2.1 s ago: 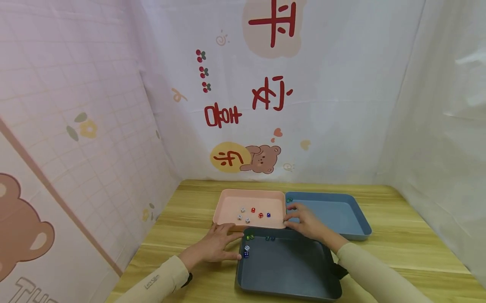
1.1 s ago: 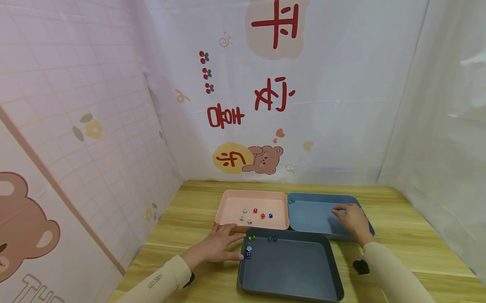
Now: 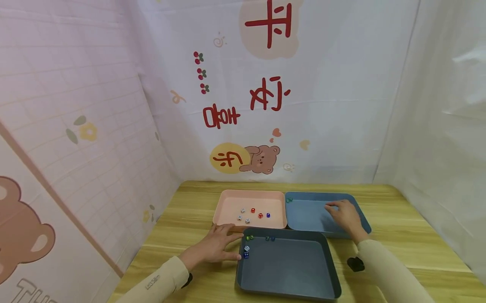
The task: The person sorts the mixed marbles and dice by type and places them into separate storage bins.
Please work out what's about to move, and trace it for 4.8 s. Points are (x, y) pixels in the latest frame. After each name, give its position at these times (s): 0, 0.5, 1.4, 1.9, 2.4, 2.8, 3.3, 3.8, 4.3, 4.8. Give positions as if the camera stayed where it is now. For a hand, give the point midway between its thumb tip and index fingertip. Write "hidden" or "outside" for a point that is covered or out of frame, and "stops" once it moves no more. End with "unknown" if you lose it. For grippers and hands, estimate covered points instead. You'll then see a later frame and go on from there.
teal glass marble: (343, 214) (356, 220) stops
teal glass marble: (273, 239) (273, 239) (273, 239) (273, 239) (273, 239) (273, 239) (273, 232) (281, 217) (299, 209) (317, 208)
right hand: (328, 208) (311, 206) (278, 221) (273, 237) (275, 243) (275, 244) (274, 235) (282, 219) (300, 211) (318, 210)

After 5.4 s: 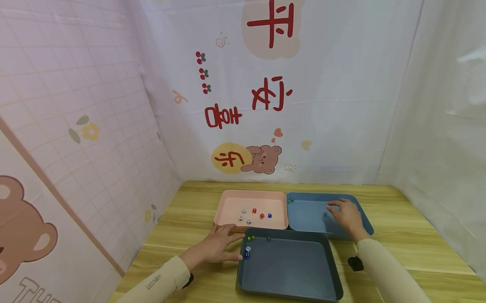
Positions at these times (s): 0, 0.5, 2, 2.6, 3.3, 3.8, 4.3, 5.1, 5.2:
teal glass marble: (328, 206) (328, 206) (357, 217) stops
teal glass marble: (269, 239) (269, 239) (269, 239) (269, 239) (269, 239) (269, 238) (268, 238) (271, 221) (274, 218)
right hand: (330, 208) (330, 208) (284, 211) (271, 229) (270, 239) (271, 243) (269, 242) (272, 224) (274, 221)

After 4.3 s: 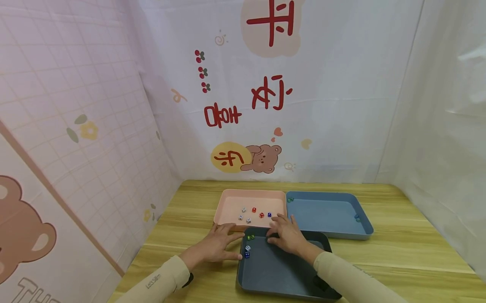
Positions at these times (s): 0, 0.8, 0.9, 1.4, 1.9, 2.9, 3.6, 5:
teal glass marble: (268, 238) (270, 221) (273, 219) (288, 209) (310, 204) (293, 199) stops
right hand: (269, 241) (272, 224) (274, 221) (289, 210) (311, 206) (325, 205) (308, 204) (251, 244)

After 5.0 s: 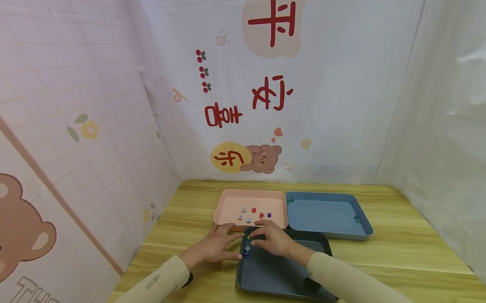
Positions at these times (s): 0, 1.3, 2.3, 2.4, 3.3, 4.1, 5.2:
dark blue die: (247, 253) (246, 255) (263, 225) (267, 221) (280, 204) stops
right hand: (251, 243) (247, 259) (264, 228) (267, 224) (281, 205) (264, 220) (249, 246)

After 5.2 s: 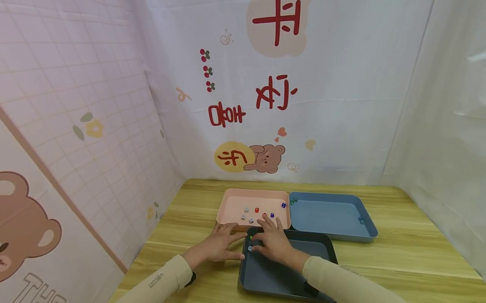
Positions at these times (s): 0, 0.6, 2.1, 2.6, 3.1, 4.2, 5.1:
clear die: (250, 248) (250, 248) (269, 223) (279, 214) (284, 214) stops
right hand: (252, 247) (250, 251) (268, 226) (279, 215) (283, 206) (264, 227) (257, 240)

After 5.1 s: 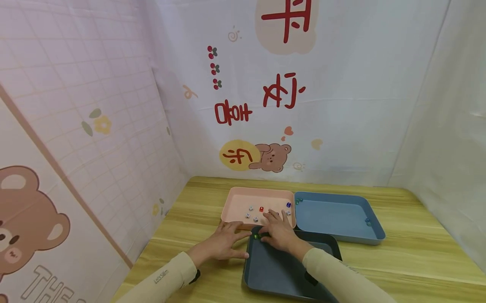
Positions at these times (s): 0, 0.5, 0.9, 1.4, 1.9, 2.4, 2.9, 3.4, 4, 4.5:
green glass marble: (260, 237) (261, 236) (265, 231) (283, 217) (322, 206) (336, 207) (336, 204) (343, 203) stops
right hand: (261, 239) (262, 240) (265, 234) (283, 219) (323, 207) (337, 208) (333, 204) (303, 207) (272, 223) (259, 237)

